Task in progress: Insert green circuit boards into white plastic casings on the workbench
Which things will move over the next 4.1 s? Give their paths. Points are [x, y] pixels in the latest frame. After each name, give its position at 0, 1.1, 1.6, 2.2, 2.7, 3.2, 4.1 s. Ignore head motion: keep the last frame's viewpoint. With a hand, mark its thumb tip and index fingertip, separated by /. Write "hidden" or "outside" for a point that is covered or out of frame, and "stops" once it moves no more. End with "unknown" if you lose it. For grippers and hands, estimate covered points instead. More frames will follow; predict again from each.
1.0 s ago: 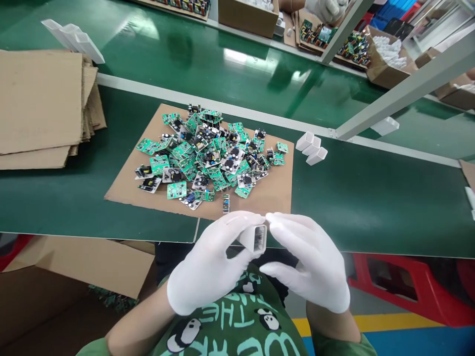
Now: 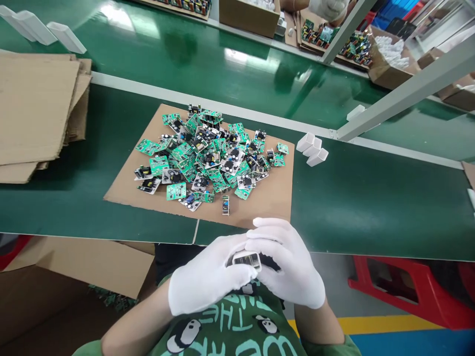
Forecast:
white plastic casing: [246, 261] [250, 248] [251, 248] [244, 254] [246, 254] [248, 242] [244, 234]
green circuit board: [246, 261] hidden hidden [243, 256] [244, 254] [249, 243] hidden
left hand: [256, 267]/[257, 268] [258, 254]/[257, 225] [255, 286]/[250, 214] [254, 257]/[262, 230] [258, 258]/[269, 236] [250, 243]/[262, 224] [231, 226]/[247, 213]
right hand: [252, 255]/[246, 245] [251, 244]/[231, 255] [266, 246]/[252, 224] [256, 263]/[256, 256] [255, 258]/[261, 250] [259, 248]/[256, 238] [252, 231]/[244, 234]

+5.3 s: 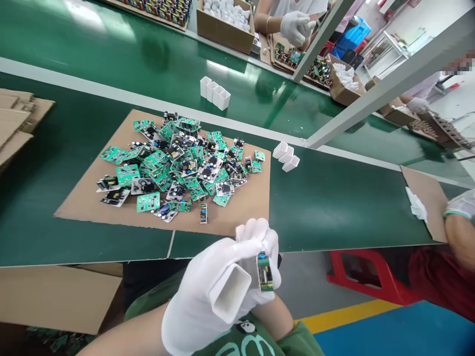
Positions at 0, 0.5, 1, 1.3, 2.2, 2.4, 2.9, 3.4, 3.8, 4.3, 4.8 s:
white plastic casing: [231, 292] [222, 290] [215, 288] [186, 261] [108, 244] [61, 259] [125, 256] [173, 253] [204, 251] [206, 248] [208, 245]
green circuit board: [265, 272] [256, 271] [246, 268] [215, 243] [257, 204] stops
green circuit board: hidden hidden hidden hidden hidden hidden hidden hidden hidden [260, 171] [251, 184]
white plastic casing: [223, 99] [223, 99] [223, 99] [223, 99] [223, 99] [223, 99] [139, 63] [278, 142] stops
right hand: [253, 241]/[258, 250] [265, 258]/[256, 254] unknown

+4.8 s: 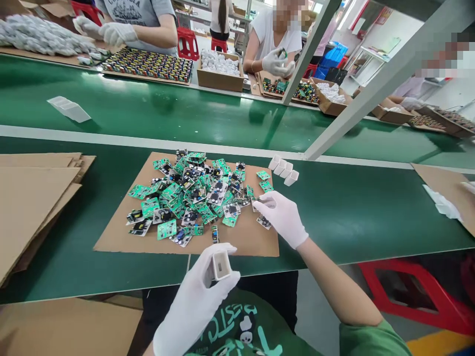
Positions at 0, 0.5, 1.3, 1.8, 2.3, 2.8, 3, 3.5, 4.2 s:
white plastic casing: [222, 265] [215, 275] [224, 267] [227, 270] [228, 271] [228, 270] [228, 269] [229, 277] [234, 282]
green circuit board: [257, 202] [259, 203] [264, 229] [239, 270] [236, 270] [233, 268] [233, 266] [234, 273] [235, 281]
left hand: [234, 268]/[229, 249] [231, 274]/[228, 246] [223, 273]/[230, 244] [226, 271]/[236, 246] [230, 270]/[238, 247] [231, 269]/[238, 250] [231, 267]/[238, 249] [235, 272]/[245, 257] [248, 291]/[249, 259]
right hand: [256, 204]/[261, 202] [258, 207]/[260, 202] [267, 232]/[265, 220] [271, 288]/[245, 277] [263, 288]/[244, 280] [260, 287]/[241, 281] [258, 286]/[242, 281] [248, 280]/[234, 273] [245, 287]/[235, 277]

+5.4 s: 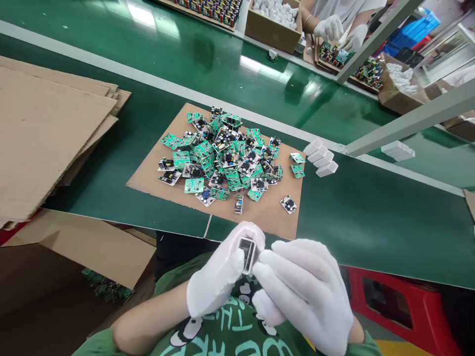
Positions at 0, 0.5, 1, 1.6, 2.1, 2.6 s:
white plastic casing: [246, 255] [250, 250] [272, 252] [265, 244] [268, 266] [264, 256]
left hand: [250, 245]/[258, 254] [242, 233]/[264, 238] [271, 250]/[275, 229] [268, 237]/[275, 236] [271, 252]/[279, 245] [264, 286]/[261, 216]
right hand: [257, 278]/[259, 282] [256, 261]/[254, 256] unknown

